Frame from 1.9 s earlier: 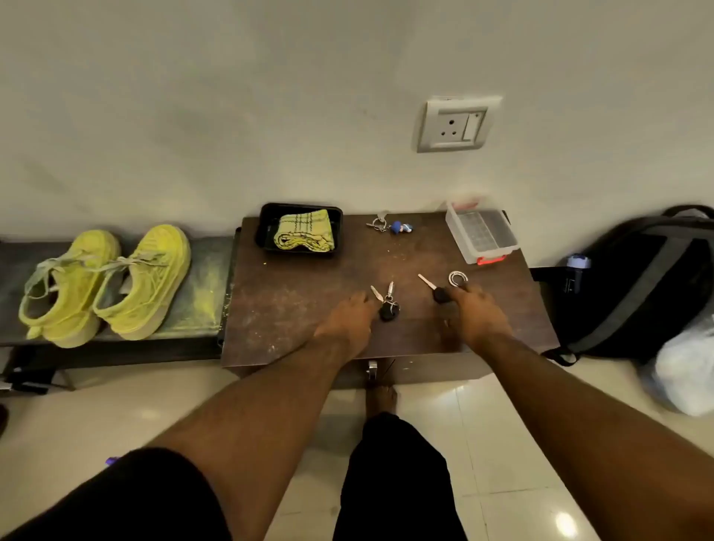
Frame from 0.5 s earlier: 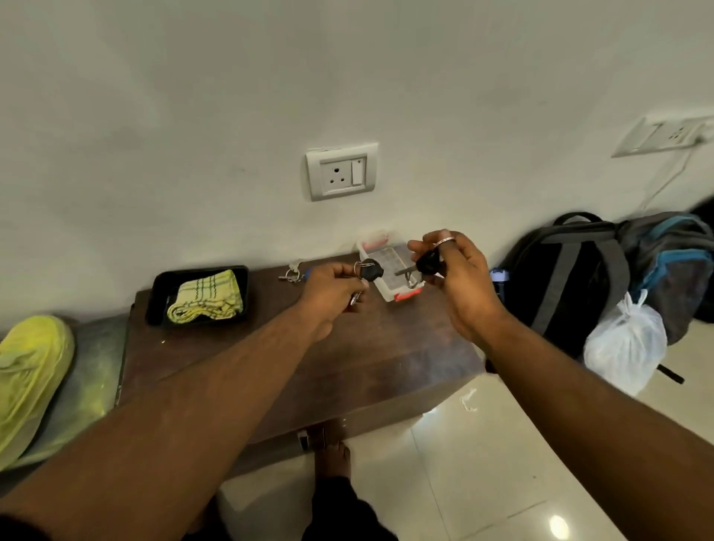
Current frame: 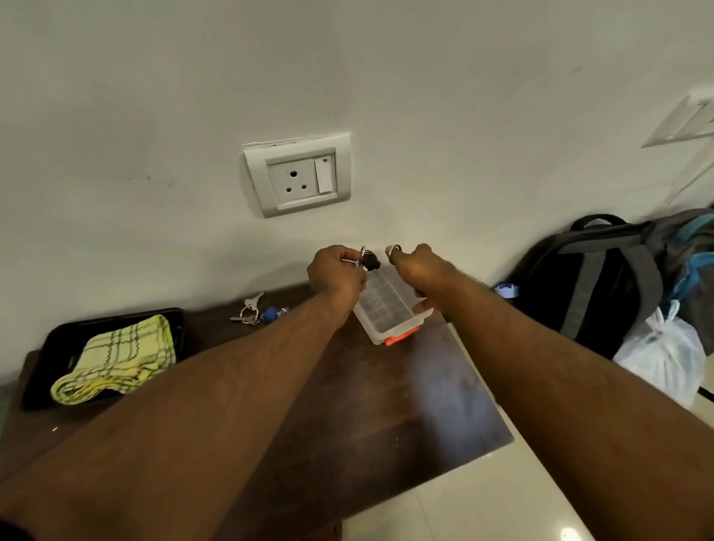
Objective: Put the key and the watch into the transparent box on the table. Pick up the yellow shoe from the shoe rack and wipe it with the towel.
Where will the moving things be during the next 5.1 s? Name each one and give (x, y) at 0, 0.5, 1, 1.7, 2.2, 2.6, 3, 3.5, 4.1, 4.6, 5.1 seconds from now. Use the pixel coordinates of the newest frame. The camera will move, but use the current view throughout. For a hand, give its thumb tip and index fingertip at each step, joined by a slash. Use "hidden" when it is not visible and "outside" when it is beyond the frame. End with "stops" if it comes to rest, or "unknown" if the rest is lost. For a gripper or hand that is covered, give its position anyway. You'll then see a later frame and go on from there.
bunch of keys with black head: (367, 260) (367, 270) (366, 279) (366, 279) hidden hidden hidden hidden hidden hidden hidden
black key with round metal keychain: (395, 252) (390, 283) (386, 314) (386, 314) (386, 314) (386, 314) hidden hidden hidden hidden hidden
keys with blue keychain: (259, 312) (259, 312) (259, 312) (254, 311) (357, 276) (368, 291) stops
left hand: (363, 278)/(362, 260) (374, 265)/(368, 262) (319, 289)/(316, 276) (286, 401)/(277, 360) (288, 406)/(275, 360) (284, 403)/(280, 354) (275, 386)/(276, 358) (290, 402)/(270, 360) outside outside outside
right hand: (387, 247)/(410, 256) (383, 275)/(392, 271) (397, 271)/(395, 274) (268, 314)/(257, 300) (354, 237)/(365, 239) (354, 271)/(360, 277) (375, 306)/(374, 309) (371, 300)/(375, 314) outside outside outside

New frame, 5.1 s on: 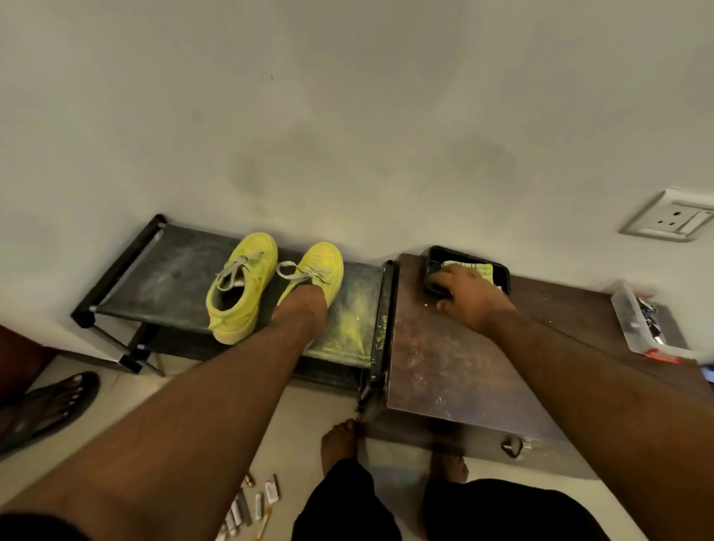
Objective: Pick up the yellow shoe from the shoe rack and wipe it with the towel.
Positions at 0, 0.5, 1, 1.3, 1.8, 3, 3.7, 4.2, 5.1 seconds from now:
yellow shoe: (314, 281) (313, 287) (414, 298) (463, 383) (460, 394) (508, 426) (480, 393) (497, 379) (498, 374)
yellow checked towel: (471, 271) (461, 279) (534, 233) (616, 379) (597, 424) (521, 436) (577, 405) (501, 371) (470, 377)
left hand: (317, 299)/(310, 299) (315, 296)/(311, 300) (399, 326)/(400, 318) (439, 386)/(454, 377) (420, 404)/(428, 368) (519, 404)/(525, 416) (452, 371)/(453, 362) (447, 424)/(435, 332) (429, 393)/(427, 324)
right hand: (439, 303)/(429, 275) (470, 294)/(466, 272) (568, 236)/(557, 227) (692, 397)/(630, 360) (601, 439)/(589, 400) (517, 474)/(531, 407) (573, 424)/(597, 384) (504, 412)/(502, 349) (461, 434)/(445, 372)

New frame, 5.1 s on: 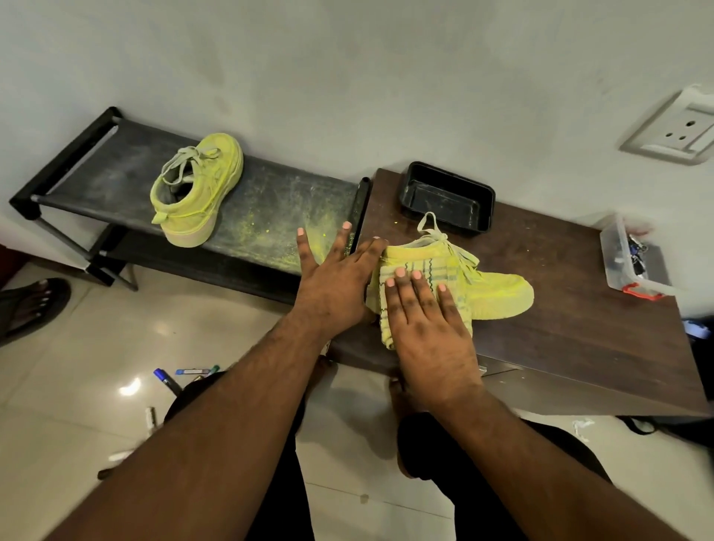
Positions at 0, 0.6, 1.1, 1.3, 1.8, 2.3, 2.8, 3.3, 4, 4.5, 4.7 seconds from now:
yellow shoe: (452, 283) (451, 280) (453, 277) (453, 279) (449, 280) (448, 275) (456, 267) (445, 268) (444, 284) (451, 296) (452, 295)
yellow checked towel: (422, 286) (426, 276) (419, 279) (423, 284) (431, 292) (435, 288) (447, 290) (426, 310) (484, 287) (498, 303) (474, 305)
left hand: (379, 302)/(383, 228) (380, 309)/(380, 229) (379, 301)/(379, 236) (389, 314)/(384, 242) (392, 314)/(390, 239) (395, 315)/(385, 237) (415, 315)/(391, 256) (397, 316)/(380, 269) (418, 349)/(386, 281) (403, 347)/(392, 265) (403, 346)/(393, 264)
right hand: (406, 341)/(395, 277) (408, 309)/(399, 251) (404, 304)/(393, 254) (414, 320)/(404, 265) (433, 321)/(420, 266) (433, 318)/(433, 253) (429, 314)/(439, 250) (414, 339)/(413, 272) (466, 310)/(478, 254) (492, 335)/(484, 271) (462, 339)/(459, 273)

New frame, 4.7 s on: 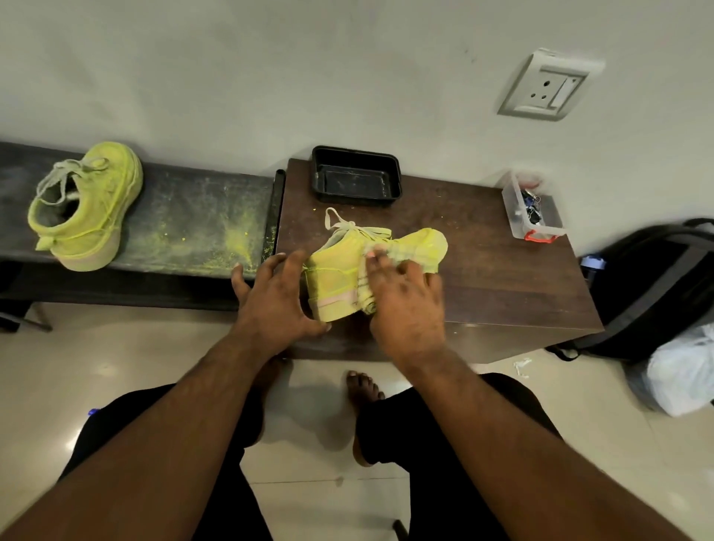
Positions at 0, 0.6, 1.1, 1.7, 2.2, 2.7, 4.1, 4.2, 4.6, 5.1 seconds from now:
yellow shoe: (368, 268) (385, 267) (386, 269) (385, 266) (387, 266) (391, 267) (389, 257) stops
yellow checked towel: (388, 273) (353, 275) (368, 267) (369, 267) (380, 267) (378, 278) (371, 282) (392, 260) (368, 283) (381, 285)
left hand: (333, 326)/(308, 249) (333, 319)/(319, 245) (327, 319)/(321, 241) (329, 315)/(319, 236) (342, 328)/(325, 255) (355, 333)/(329, 263) (349, 317)/(322, 250) stops
right hand: (384, 307)/(370, 246) (356, 306)/(346, 241) (365, 299)/(361, 235) (368, 295)/(364, 234) (370, 290)/(388, 235) (379, 297)/(392, 244) (367, 303)/(370, 245) (390, 284)/(396, 230) (365, 305)/(367, 245) (379, 306)/(386, 250)

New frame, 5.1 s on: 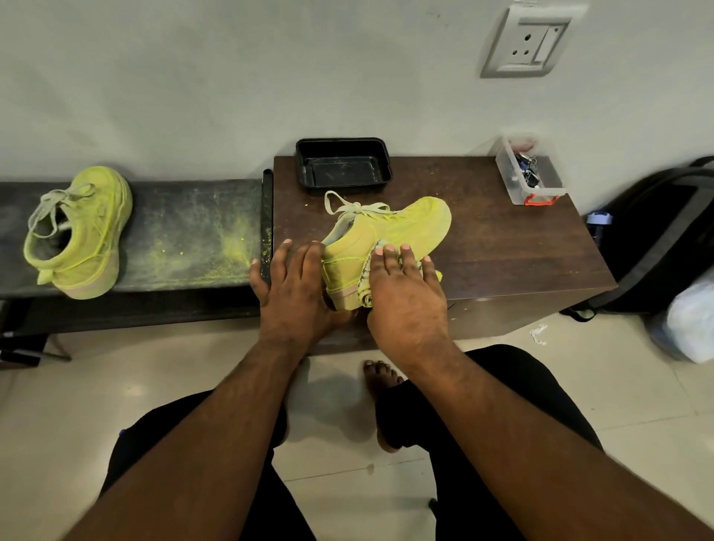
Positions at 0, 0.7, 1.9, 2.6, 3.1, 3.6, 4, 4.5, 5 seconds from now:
yellow checked towel: (382, 272) (391, 264) (427, 236) (407, 255) (387, 250) (406, 259) (387, 280) (386, 285) (386, 277)
left hand: (353, 313)/(317, 248) (357, 316)/(320, 252) (343, 314)/(316, 246) (327, 308)/(310, 228) (327, 304)/(306, 227) (364, 323)/(334, 259) (368, 317)/(343, 239) (359, 321)/(347, 252) (345, 323)/(359, 253)
right hand: (382, 294)/(382, 236) (392, 282)/(397, 230) (434, 257)/(432, 206) (399, 282)/(398, 222) (392, 274)/(382, 220) (414, 278)/(419, 239) (394, 303)/(398, 253) (391, 278)/(385, 245) (389, 266)/(374, 247)

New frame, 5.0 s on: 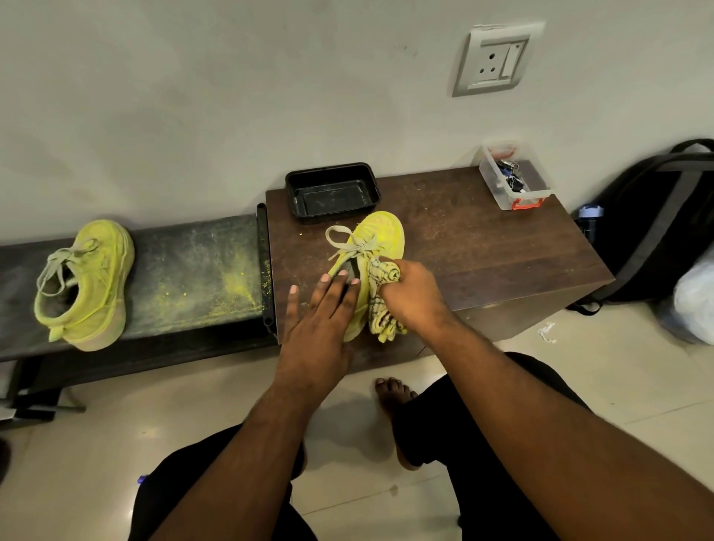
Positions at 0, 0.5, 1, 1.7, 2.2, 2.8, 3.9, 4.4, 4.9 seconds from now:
yellow checked towel: (384, 298) (382, 289) (384, 287) (399, 271) (390, 280) (387, 305) (393, 275) (378, 281) (379, 298)
left hand: (348, 347)/(355, 278) (342, 335)/(358, 273) (334, 333)/(357, 271) (335, 331)/(356, 270) (336, 338)/(355, 274) (340, 339)/(359, 272) (331, 335)/(352, 268) stops
right hand: (385, 287)/(369, 269) (378, 284)/(366, 266) (378, 279)/(367, 261) (421, 283)/(380, 270) (404, 294)/(369, 279) (409, 308)/(375, 298) (407, 286)/(380, 256) (388, 288)/(368, 255) (394, 315)/(367, 287)

